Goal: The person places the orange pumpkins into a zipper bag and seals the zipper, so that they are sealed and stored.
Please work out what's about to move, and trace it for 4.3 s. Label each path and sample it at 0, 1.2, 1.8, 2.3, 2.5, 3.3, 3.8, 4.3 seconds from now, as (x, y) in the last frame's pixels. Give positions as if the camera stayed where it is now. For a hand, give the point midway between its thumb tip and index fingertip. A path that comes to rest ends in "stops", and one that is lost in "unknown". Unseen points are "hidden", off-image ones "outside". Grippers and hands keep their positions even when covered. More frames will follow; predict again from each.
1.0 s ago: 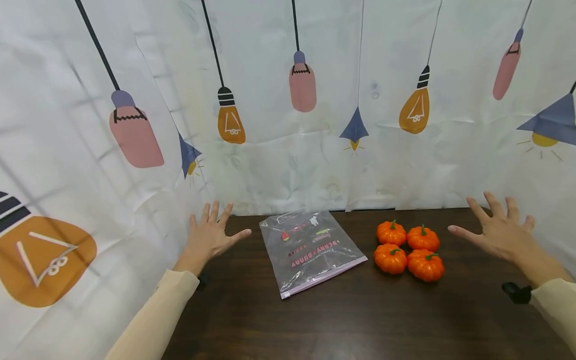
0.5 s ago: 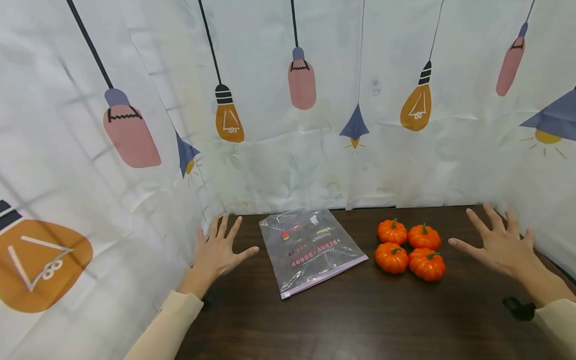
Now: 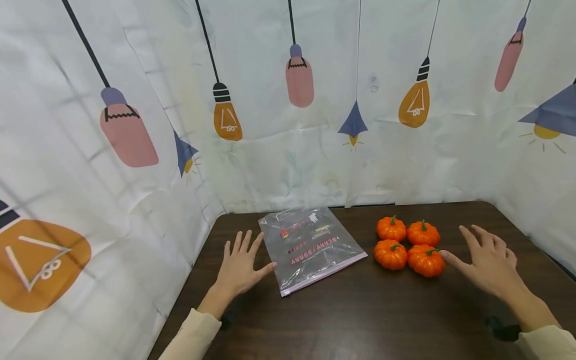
clear zipper bag with pink seal: (309, 248) (309, 247) (309, 246) (310, 245) (310, 245) (311, 237) stops
left hand: (259, 251) (292, 284) (287, 285) (284, 287) (284, 285) (285, 266) (284, 261) (281, 255)
right hand: (448, 239) (435, 249) (433, 252) (431, 253) (430, 253) (423, 255) (419, 258) (418, 258)

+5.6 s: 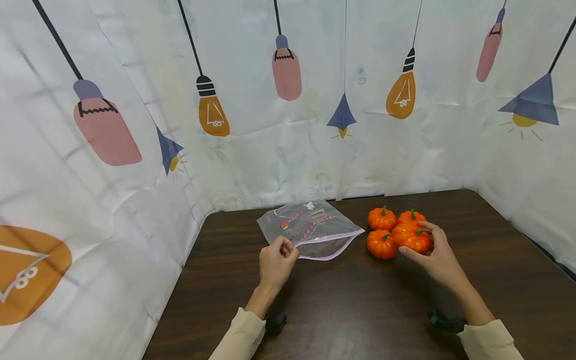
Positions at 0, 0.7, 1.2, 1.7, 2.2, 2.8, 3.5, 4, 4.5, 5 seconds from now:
small orange pumpkin: (411, 238) (400, 242) (390, 242) (379, 242) (351, 246) (339, 240) (329, 233) (316, 226) (310, 224) (310, 224)
left hand: (283, 252) (286, 249) (284, 243) (287, 242) (288, 243) (295, 245) (297, 244) (293, 242) stops
right hand: (406, 236) (395, 238) (384, 238) (373, 240) (343, 244) (331, 239) (321, 232) (322, 233) (326, 241) (363, 234)

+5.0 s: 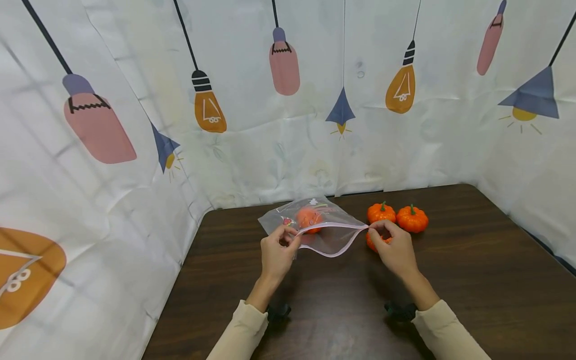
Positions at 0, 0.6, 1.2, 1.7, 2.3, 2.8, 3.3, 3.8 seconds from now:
small orange pumpkin: (375, 240) (375, 240) (375, 240) (380, 239) (381, 240) (380, 239) (382, 231) (385, 223)
right hand: (364, 231) (384, 219) (377, 228) (374, 237) (374, 239) (374, 238) (377, 229) (379, 220)

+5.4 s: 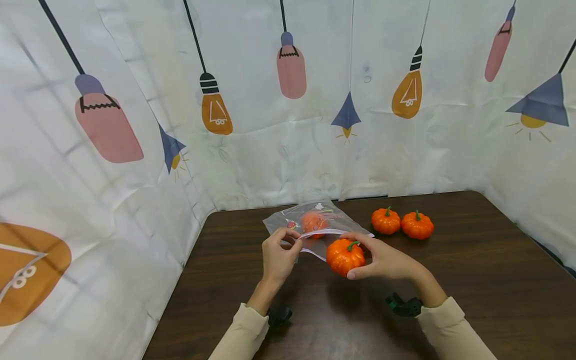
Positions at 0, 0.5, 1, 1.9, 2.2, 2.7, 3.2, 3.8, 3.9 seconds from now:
small orange pumpkin: (345, 257) (343, 253) (344, 241) (327, 235) stops
right hand: (336, 257) (334, 253) (335, 243) (338, 245) (340, 244) (348, 238) (364, 229) (389, 221) (394, 220)

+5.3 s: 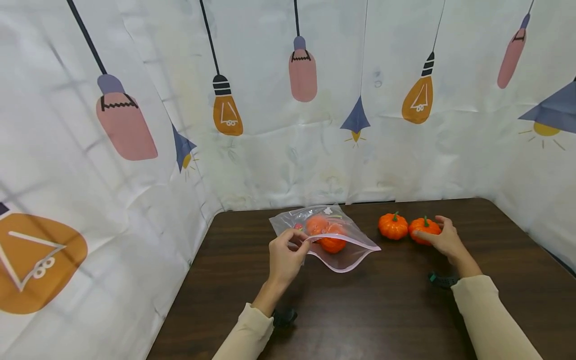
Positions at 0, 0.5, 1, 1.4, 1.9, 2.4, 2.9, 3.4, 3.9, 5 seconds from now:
small orange pumpkin: (424, 231) (424, 230) (427, 232) (429, 233) (431, 229) (425, 217) (406, 216) (379, 226) (361, 246) (338, 253)
right hand: (423, 225) (419, 228) (420, 229) (424, 231) (427, 227) (419, 214) (398, 215) (370, 226) (350, 246) (328, 252)

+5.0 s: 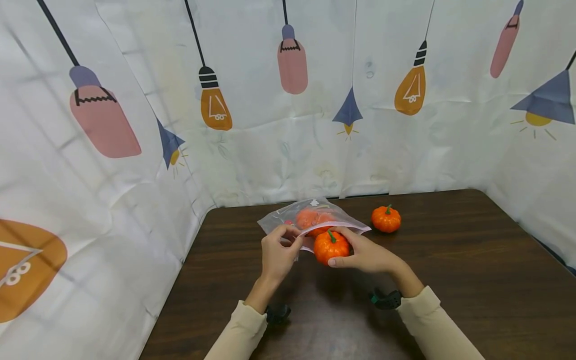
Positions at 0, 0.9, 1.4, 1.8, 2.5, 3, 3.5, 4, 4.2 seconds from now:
small orange pumpkin: (331, 248) (328, 244) (331, 240) (335, 235) (321, 234) stops
right hand: (320, 247) (323, 241) (328, 239) (333, 238) (326, 242) (329, 244) (338, 245) (354, 228) (364, 222)

